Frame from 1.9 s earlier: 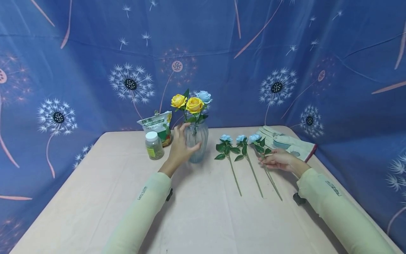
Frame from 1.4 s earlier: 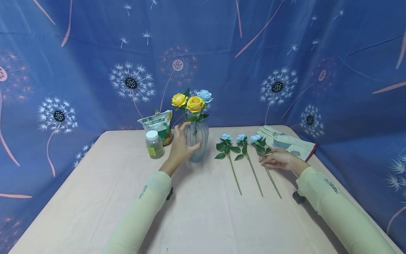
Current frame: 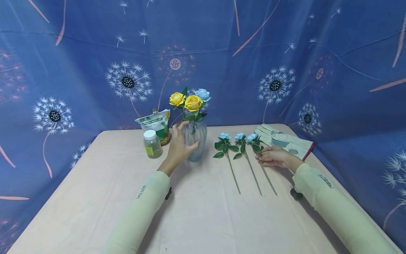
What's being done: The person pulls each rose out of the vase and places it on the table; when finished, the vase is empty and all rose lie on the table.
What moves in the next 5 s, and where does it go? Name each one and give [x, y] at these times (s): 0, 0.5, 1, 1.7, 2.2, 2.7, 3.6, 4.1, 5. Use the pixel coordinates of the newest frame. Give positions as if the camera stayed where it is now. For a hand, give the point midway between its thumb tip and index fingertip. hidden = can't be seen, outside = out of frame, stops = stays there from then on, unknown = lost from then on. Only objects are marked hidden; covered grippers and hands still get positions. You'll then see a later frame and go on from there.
light blue rose: [202, 99] [202, 99] [202, 99] [202, 99] [202, 99] [202, 99] [202, 99] [202, 99] [193, 97]
right hand: [264, 157] [268, 153] [272, 147] [264, 138] [244, 136] [221, 133] [210, 111] [204, 109] [199, 110]

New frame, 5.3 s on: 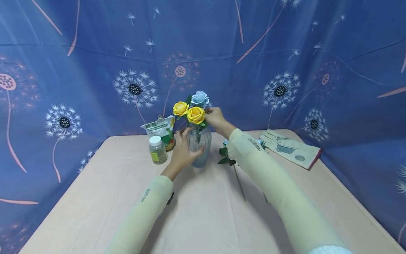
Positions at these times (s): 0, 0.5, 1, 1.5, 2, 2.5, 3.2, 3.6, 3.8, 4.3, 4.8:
light blue rose: [200, 102] [213, 98] [211, 102] [218, 107] [216, 111] [222, 109] [222, 118] [228, 109] [227, 108] [237, 84] [253, 77]
right hand: [205, 112] [211, 109] [209, 116] [211, 118] [207, 123] [209, 123] [206, 126] [211, 121] [211, 120] [225, 101] [242, 101]

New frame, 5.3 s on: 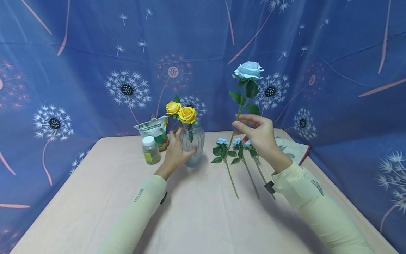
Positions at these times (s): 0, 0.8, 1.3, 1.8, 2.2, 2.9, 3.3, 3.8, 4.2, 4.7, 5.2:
light blue rose: [244, 95] [227, 127] [217, 148] [213, 153] [210, 154] [209, 155] stops
right hand: [239, 120] [229, 148] [223, 163] [218, 168] [215, 168] [214, 167] [215, 166] [215, 153] [213, 136] [197, 131] [191, 130]

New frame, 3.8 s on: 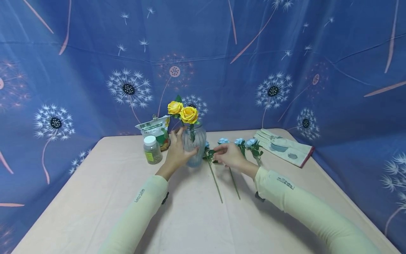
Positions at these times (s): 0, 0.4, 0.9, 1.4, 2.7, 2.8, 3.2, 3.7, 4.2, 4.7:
large yellow rose: [189, 119] [189, 119] [189, 119] [190, 118] [197, 113] [198, 114] [199, 116] [191, 121] [187, 122] [193, 122]
right hand: [217, 154] [215, 136] [199, 131] [193, 130] [196, 122] [196, 122] [198, 122] [194, 123] [195, 129] [198, 126]

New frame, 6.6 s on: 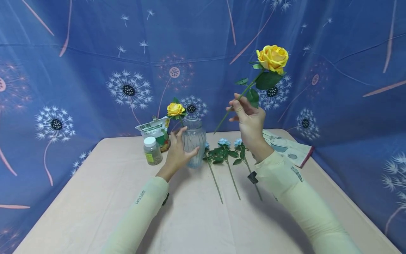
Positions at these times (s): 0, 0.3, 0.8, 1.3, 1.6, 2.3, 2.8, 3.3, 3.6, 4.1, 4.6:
large yellow rose: [259, 79] [257, 79] [263, 104] [270, 119] [277, 127] [278, 151] [275, 155] [272, 158] [271, 159] [272, 160] [271, 157]
right hand: [238, 97] [243, 105] [254, 124] [269, 141] [280, 147] [286, 166] [285, 170] [282, 172] [282, 174] [283, 175] [284, 170]

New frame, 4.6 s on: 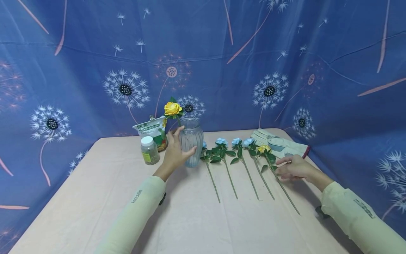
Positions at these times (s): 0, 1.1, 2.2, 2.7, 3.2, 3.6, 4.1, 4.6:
yellow rose: [173, 110] [173, 110] [173, 110] [173, 110] [178, 111] [179, 110] [192, 115] [200, 113]
right hand: [281, 169] [236, 151] [189, 130] [185, 133] [185, 132] [186, 131] [189, 128] [195, 123]

